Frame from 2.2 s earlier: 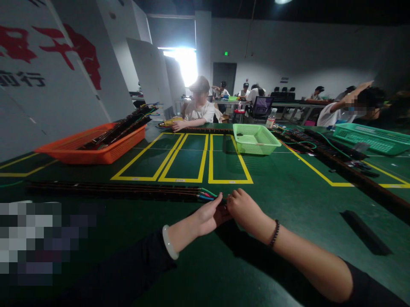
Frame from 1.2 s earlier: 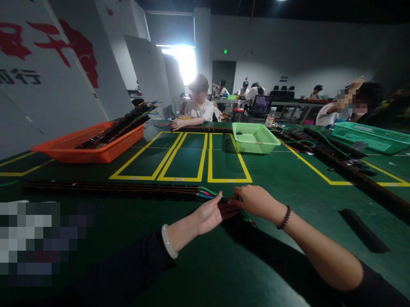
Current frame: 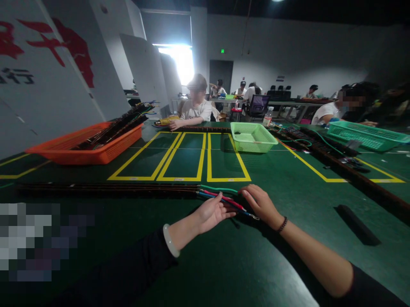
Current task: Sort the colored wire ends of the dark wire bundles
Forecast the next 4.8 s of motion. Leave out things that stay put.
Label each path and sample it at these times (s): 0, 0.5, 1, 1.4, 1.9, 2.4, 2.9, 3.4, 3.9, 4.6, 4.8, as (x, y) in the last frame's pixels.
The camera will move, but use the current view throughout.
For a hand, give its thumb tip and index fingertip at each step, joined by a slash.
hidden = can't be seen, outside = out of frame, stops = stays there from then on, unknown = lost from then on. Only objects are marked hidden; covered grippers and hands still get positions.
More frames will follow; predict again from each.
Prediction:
left hand: (223, 192)/(234, 200) (223, 192)/(233, 203) (224, 192)/(235, 199) (223, 193)/(232, 201) (223, 193)/(232, 200) (222, 194)/(230, 201) (223, 194)/(234, 201) (229, 198)/(236, 207) (229, 200)/(236, 208) (230, 199)/(240, 215) (226, 192)/(240, 209)
right hand: (242, 194)/(239, 195) (243, 223)/(235, 210) (243, 204)/(236, 200) (240, 202)/(236, 198) (241, 197)/(238, 197) (256, 212)/(240, 201) (245, 210)/(239, 207) (242, 206)/(242, 205) (226, 196)/(226, 183) (228, 202)/(227, 196) (229, 197)/(231, 198)

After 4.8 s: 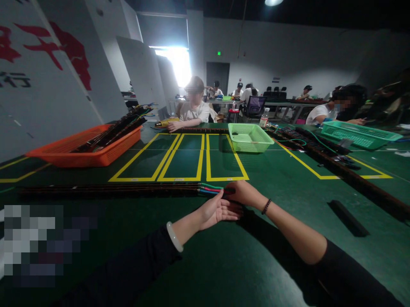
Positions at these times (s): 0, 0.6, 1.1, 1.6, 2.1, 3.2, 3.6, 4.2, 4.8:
left hand: (225, 190)/(238, 206) (223, 191)/(233, 198) (223, 191)/(232, 196) (224, 193)/(228, 195) (224, 192)/(227, 197) (224, 193)/(232, 198) stops
right hand: (228, 195)/(230, 196) (228, 197)/(228, 196) (224, 196)/(227, 196) (225, 196)/(225, 197) (232, 200)/(231, 198) (233, 188)/(236, 189) (229, 201)/(237, 201) (233, 191)/(236, 190) (227, 198)/(233, 193)

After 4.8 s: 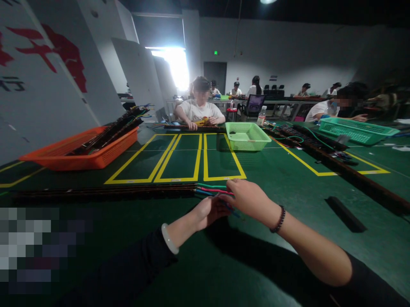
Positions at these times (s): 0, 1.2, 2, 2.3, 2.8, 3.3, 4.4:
left hand: (222, 196)/(226, 199) (228, 198)/(234, 214) (230, 198)/(235, 214) (228, 197)/(235, 213) (223, 193)/(236, 203) (220, 191)/(227, 197) (219, 190)/(226, 197)
right hand: (222, 198)/(229, 192) (233, 190)/(231, 188) (226, 199)/(227, 200) (223, 199)/(226, 200) (223, 194)/(228, 198) (225, 196)/(227, 200) (229, 197)/(235, 199)

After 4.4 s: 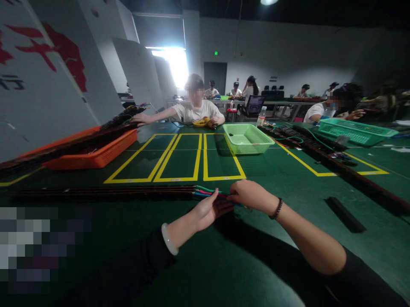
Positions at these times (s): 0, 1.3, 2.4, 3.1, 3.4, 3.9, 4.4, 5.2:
left hand: (219, 190)/(226, 197) (220, 192)/(226, 198) (221, 194)/(228, 198) (225, 194)/(230, 204) (225, 195)/(233, 208) (222, 191)/(232, 213) (223, 191)/(232, 213) (222, 192)/(233, 201)
right hand: (230, 197)/(235, 199) (227, 197)/(231, 200) (230, 207)/(223, 200) (236, 199)/(231, 202) (229, 195)/(228, 190) (222, 201)/(219, 188) (224, 196)/(227, 198) (223, 196)/(228, 199)

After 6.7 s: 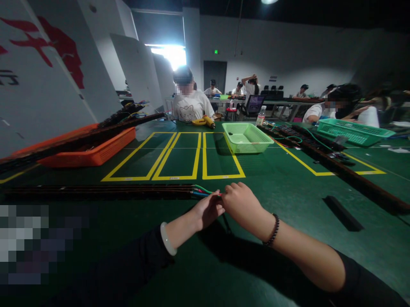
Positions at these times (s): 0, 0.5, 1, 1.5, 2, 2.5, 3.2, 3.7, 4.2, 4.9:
left hand: (221, 193)/(222, 195) (219, 189)/(225, 196) (221, 193)/(228, 193) (220, 191)/(227, 197) (221, 192)/(227, 197) (220, 192)/(227, 199) (220, 191)/(230, 197) (219, 192)/(224, 198) (219, 192)/(224, 199) (229, 198)/(235, 213)
right hand: (225, 201)/(226, 203) (233, 197)/(230, 196) (224, 192)/(231, 193) (229, 183)/(230, 182) (227, 186)/(227, 185) (238, 216)/(231, 204) (238, 201)/(231, 200) (237, 196)/(230, 194) (242, 228)/(229, 208) (238, 203)/(232, 201)

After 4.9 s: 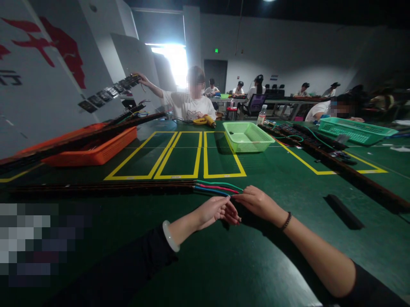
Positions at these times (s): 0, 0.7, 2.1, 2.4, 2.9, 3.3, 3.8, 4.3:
long dark wire bundle with colored wire ends: (122, 187) (113, 189) (165, 184) (174, 184) (207, 168) (276, 143) (273, 136) (250, 130)
left hand: (230, 196)/(236, 211) (232, 200)/(235, 215) (223, 198)/(222, 185) (222, 193)/(227, 189) (229, 203)/(232, 194) stops
right hand: (239, 201)/(233, 199) (239, 186)/(235, 179) (211, 188)/(209, 163) (187, 196)/(183, 175) (234, 179)/(230, 167) (286, 162)/(288, 157) (275, 147)/(283, 147) (254, 141)/(264, 136)

